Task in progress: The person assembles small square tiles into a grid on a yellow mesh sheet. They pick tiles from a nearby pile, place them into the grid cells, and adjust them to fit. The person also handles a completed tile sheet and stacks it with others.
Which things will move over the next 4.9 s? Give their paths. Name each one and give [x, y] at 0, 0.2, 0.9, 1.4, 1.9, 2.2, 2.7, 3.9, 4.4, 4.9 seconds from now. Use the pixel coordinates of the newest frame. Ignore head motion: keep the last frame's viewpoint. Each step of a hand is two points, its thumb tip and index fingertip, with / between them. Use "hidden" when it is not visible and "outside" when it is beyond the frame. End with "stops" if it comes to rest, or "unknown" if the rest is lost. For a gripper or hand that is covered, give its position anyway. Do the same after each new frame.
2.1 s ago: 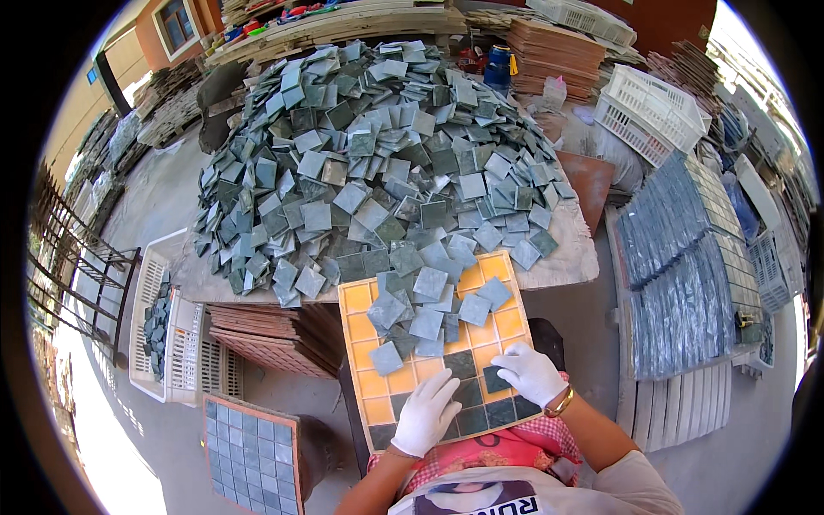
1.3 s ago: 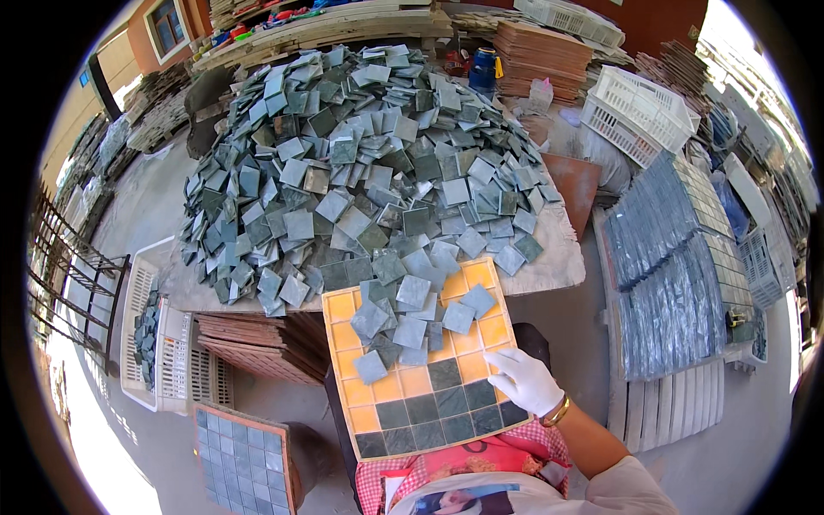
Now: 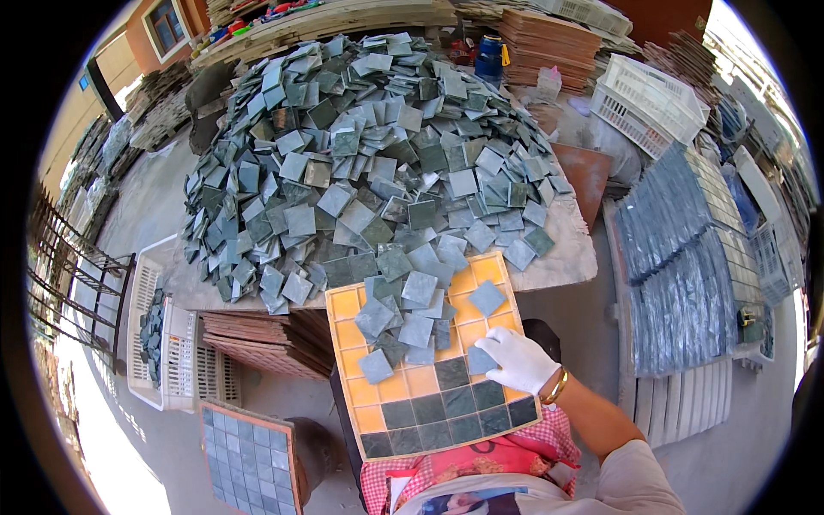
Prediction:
grey-green square tile: [487, 297] [487, 297] [487, 297] [487, 297] [487, 297] [488, 296] [530, 350] hidden [511, 359] [511, 359]
grey-green square tile: [420, 288] [420, 288] [420, 288] [420, 288] [420, 288] [420, 288] [420, 288] [420, 288] [510, 334] [501, 330]
grey-green square tile: [416, 331] [416, 331] [416, 331] [416, 331] [416, 331] [416, 331] [416, 331] [417, 330] [411, 373] [413, 386]
left hand: [359, 481]/[355, 479] [358, 479]/[353, 478] [363, 493]/[358, 491] [357, 445]/[352, 438] [483, 409]/[480, 382] [500, 375]/[500, 346] [488, 405]/[486, 373] [437, 341]/[414, 319] [410, 373]/[405, 353] [407, 388]/[407, 371]
right hand: [491, 371]/[482, 348] [489, 371]/[480, 354] [489, 369]/[488, 353] [495, 380]/[496, 365] [491, 375]/[492, 365] [489, 310]/[502, 286] [545, 348]/[521, 348] [423, 307]/[427, 273] [513, 322]/[503, 316] [513, 362]/[506, 348]

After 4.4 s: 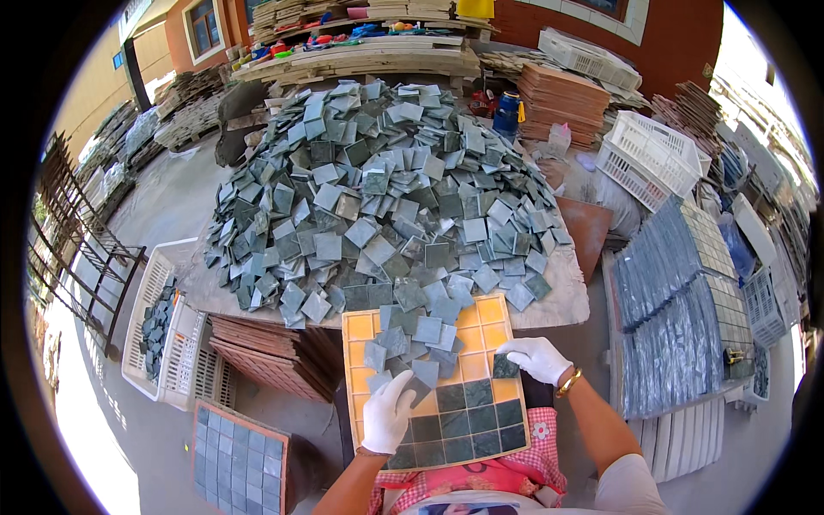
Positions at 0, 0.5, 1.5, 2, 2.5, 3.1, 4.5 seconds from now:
grey-green square tile: [506, 366] [498, 362] [482, 354] [490, 360] [500, 362] [488, 365] [496, 336]
grey-green square tile: [425, 372] [425, 372] [429, 374] [428, 375] [428, 376] [432, 384] [421, 435]
left hand: [412, 392]/[410, 374] [407, 408]/[409, 392] [440, 394]/[437, 366] [436, 392]/[428, 364] [434, 393]/[423, 362] [433, 398]/[434, 371] [421, 450]/[421, 422]
right hand: [509, 356]/[500, 351] [506, 393]/[500, 380] [492, 367]/[492, 355] [495, 373]/[491, 345] [505, 372]/[502, 352] [494, 359]/[491, 352] [499, 341]/[497, 324]

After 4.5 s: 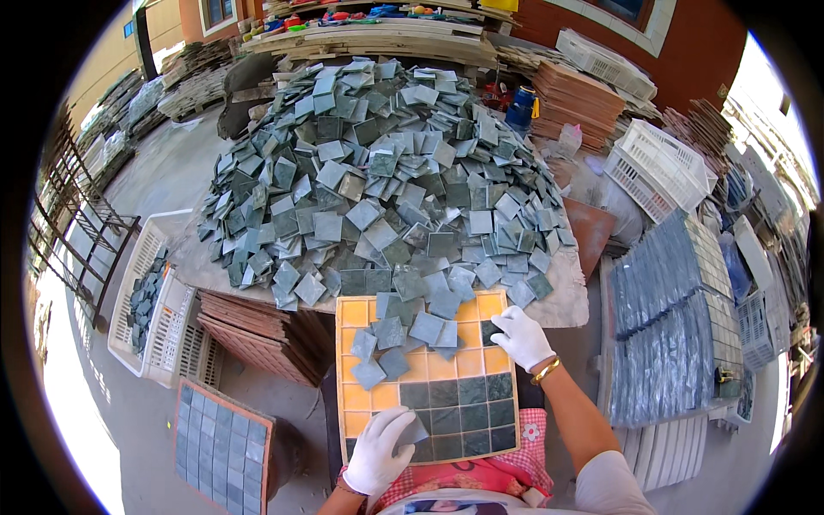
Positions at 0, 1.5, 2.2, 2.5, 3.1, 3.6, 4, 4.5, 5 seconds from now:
grey-green square tile: [412, 431] [366, 450] hidden hidden hidden hidden hidden [360, 423] [360, 423]
grey-green square tile: [368, 373] [368, 373] [368, 373] [368, 373] [368, 373] [368, 370] [375, 369] [359, 375] [363, 396]
grey-green square tile: [394, 363] [387, 398] [388, 396] [387, 397] [392, 396] [391, 398] [395, 397] [388, 395] [388, 395]
left hand: [409, 445]/[412, 416] [362, 426]/[357, 411] [379, 438]/[379, 417] [376, 438]/[369, 412] [377, 438]/[372, 406] [374, 405]/[363, 378] [379, 383]/[367, 365] [354, 373]/[354, 366] [365, 405]/[358, 381]
right hand: [495, 337]/[494, 320] [394, 396]/[389, 380] [400, 411]/[394, 383] [396, 411]/[389, 383] [400, 398]/[396, 378] [400, 412]/[395, 383] [401, 412]/[400, 388] [408, 381]/[404, 358] [412, 361]/[406, 349]

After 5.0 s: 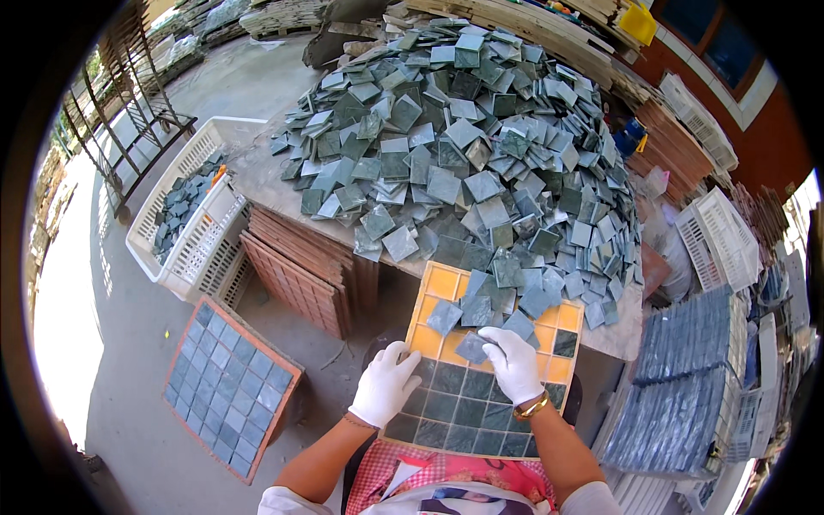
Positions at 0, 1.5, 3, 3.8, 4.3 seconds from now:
grey-green square tile: [474, 348] [455, 358] [457, 348] stops
grey-green square tile: [443, 317] [410, 344] [426, 341] stops
grey-green square tile: [526, 346] [526, 346] [489, 361] [486, 357] [484, 354]
grey-green square tile: [519, 326] [519, 326] [519, 326] [516, 325] [516, 351]
left hand: [417, 381]/[418, 354] [405, 343]/[405, 315] [425, 381]/[428, 361] [498, 400]/[503, 358] [460, 438]/[461, 398]
right hand: [483, 349]/[482, 335] [454, 379]/[456, 361] [495, 361]/[493, 348] [510, 342]/[526, 312] [506, 372]/[499, 365]

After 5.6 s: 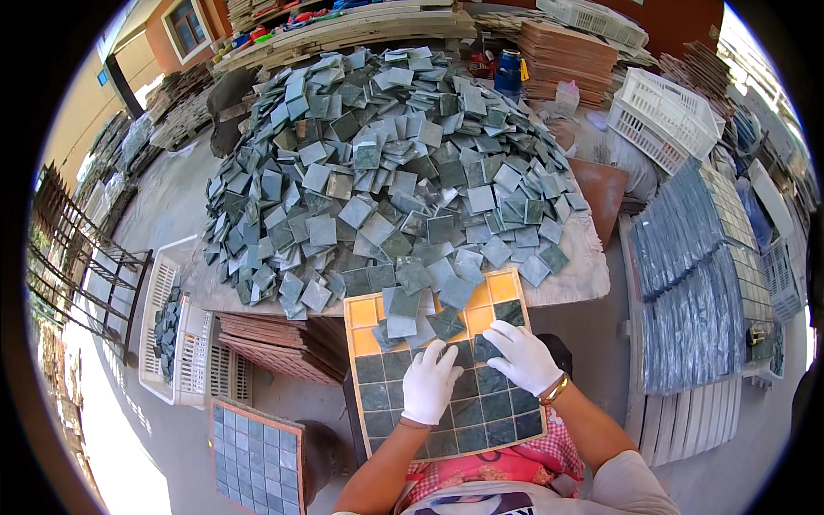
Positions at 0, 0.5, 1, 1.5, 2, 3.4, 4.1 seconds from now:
grey-green square tile: [447, 324] [447, 324] [447, 324] [447, 323] [514, 343] hidden [520, 342]
grey-green square tile: [456, 292] [456, 292] [456, 292] [456, 292] [456, 292] [456, 293] [506, 284]
left hand: [458, 371]/[454, 350] [478, 394]/[475, 364] [523, 394]/[512, 356] [491, 418]/[479, 378] [462, 416]/[441, 378] stops
right hand: [491, 359]/[490, 338] [489, 356]/[486, 337] [468, 329]/[464, 314] [463, 327]/[449, 311] [525, 357]/[512, 326] [463, 311]/[463, 275] [513, 276]/[509, 266]

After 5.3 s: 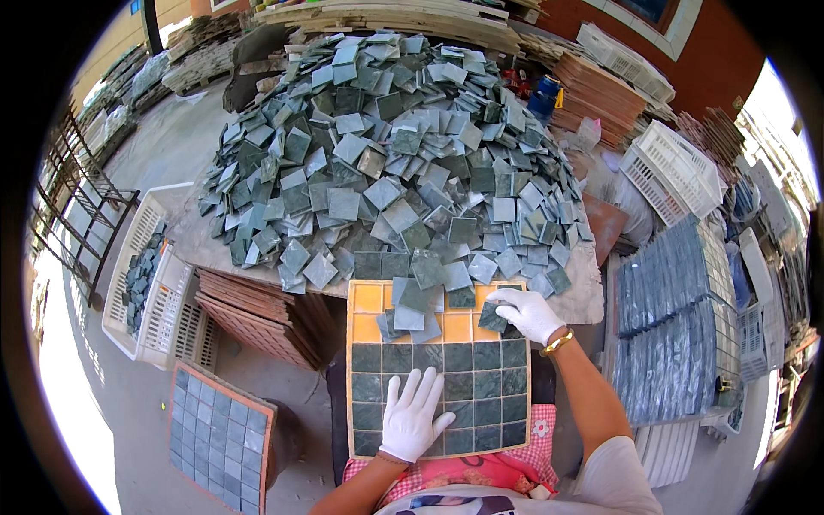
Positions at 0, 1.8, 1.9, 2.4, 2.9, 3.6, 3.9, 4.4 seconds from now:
grey-green square tile: [461, 297] [462, 326] [462, 328] [458, 324] [476, 327] [457, 328] stops
grey-green square tile: hidden [462, 272] [462, 272] [462, 272] [462, 272] [478, 268] [487, 294] hidden
right hand: [498, 309]/[491, 299] [468, 340]/[464, 308] [468, 341]/[463, 314] [473, 322]/[467, 302] [486, 335]/[484, 319] [484, 267]/[480, 258] [490, 290]/[487, 277] [449, 305]/[445, 267]

